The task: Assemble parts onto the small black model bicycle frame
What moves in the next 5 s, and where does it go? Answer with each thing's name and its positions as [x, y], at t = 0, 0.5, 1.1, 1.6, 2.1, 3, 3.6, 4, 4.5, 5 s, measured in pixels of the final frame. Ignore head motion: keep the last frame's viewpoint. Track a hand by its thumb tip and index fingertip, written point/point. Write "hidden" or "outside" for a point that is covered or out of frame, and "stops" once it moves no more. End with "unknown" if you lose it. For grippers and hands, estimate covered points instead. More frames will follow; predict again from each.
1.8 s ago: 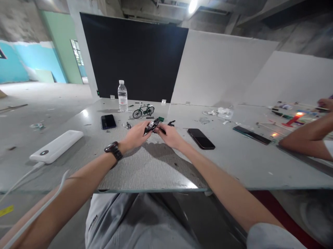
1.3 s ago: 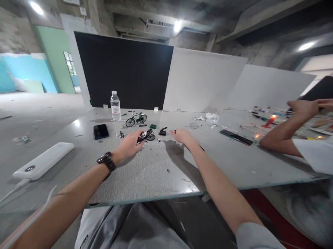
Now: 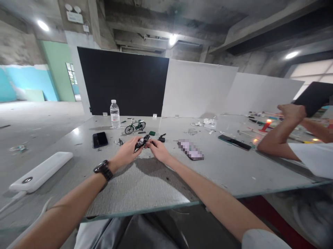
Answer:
black model bicycle frame: [142, 142] [143, 140] [141, 140] [142, 139] [145, 139] [146, 139] [141, 137] [139, 139] [136, 139] [135, 139]
black model bicycle wheel: hidden [147, 143] [144, 138] [145, 136] [148, 142] [148, 145] [144, 140] [143, 142] [148, 144] [148, 143]
left hand: [143, 146]/[144, 140] [140, 145]/[143, 139] [139, 142]/[139, 140] [137, 143]/[138, 144] [142, 137]/[141, 138] [146, 142]/[143, 142] [142, 137]/[138, 139] [144, 140]/[139, 142] stops
right hand: [146, 142]/[146, 147] [146, 139]/[148, 144] [145, 142]/[147, 145] [144, 142]/[148, 147] [150, 136]/[151, 141] unknown

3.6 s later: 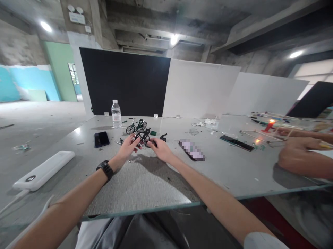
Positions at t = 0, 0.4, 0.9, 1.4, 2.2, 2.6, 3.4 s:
black model bicycle frame: [142, 137] [140, 138] [137, 139] [136, 139] [118, 128] [113, 127] [113, 127]
small black screwdriver: [153, 143] [153, 144] [157, 143] [150, 150] stops
left hand: [143, 137]/[139, 139] [145, 140]/[140, 142] [144, 141]/[139, 141] [143, 140]/[139, 142] [127, 129]/[125, 132] [121, 128]/[118, 130] [121, 127]/[118, 131]
right hand: [146, 141]/[147, 143] [145, 143]/[147, 147] [151, 143]/[152, 143] [153, 151]/[147, 150] [155, 150]/[148, 150] [161, 143]/[155, 140] [122, 147]/[120, 143]

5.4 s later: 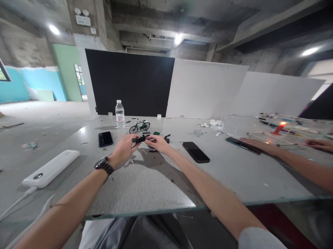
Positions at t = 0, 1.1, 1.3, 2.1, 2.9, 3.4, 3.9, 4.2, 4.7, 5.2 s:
left hand: [140, 143]/[141, 140] [135, 139]/[131, 141] [135, 139]/[132, 141] [135, 139]/[133, 138] [135, 138]/[131, 141] [136, 134]/[136, 138] [137, 135]/[138, 139] [137, 134]/[137, 139] [133, 137]/[132, 137] [131, 133]/[129, 133]
right hand: [142, 142]/[144, 141] [149, 143]/[149, 138] [157, 136]/[154, 134] [172, 133]/[170, 131] [169, 134]/[166, 134] [154, 139]/[149, 137] [148, 140]/[144, 140] [149, 139]/[146, 138] [153, 139]/[150, 138] [174, 133]/[170, 133]

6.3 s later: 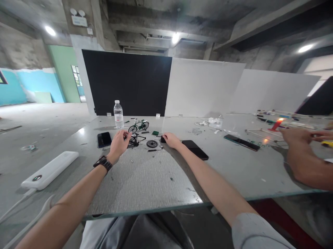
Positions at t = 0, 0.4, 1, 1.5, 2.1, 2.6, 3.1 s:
thin black bicycle part: [161, 136] [159, 137] [144, 134] hidden hidden hidden hidden
left hand: [130, 133]/[128, 136] [130, 133]/[128, 136] [140, 139]/[139, 135] [143, 146]/[144, 141] [142, 145]/[144, 144] [143, 146]/[142, 147] [143, 148]/[139, 150]
right hand: [163, 136]/[163, 139] [162, 136]/[161, 139] [145, 137]/[142, 138] [142, 138]/[140, 141] [141, 139]/[140, 141] [142, 139]/[140, 142] [141, 141]/[140, 144]

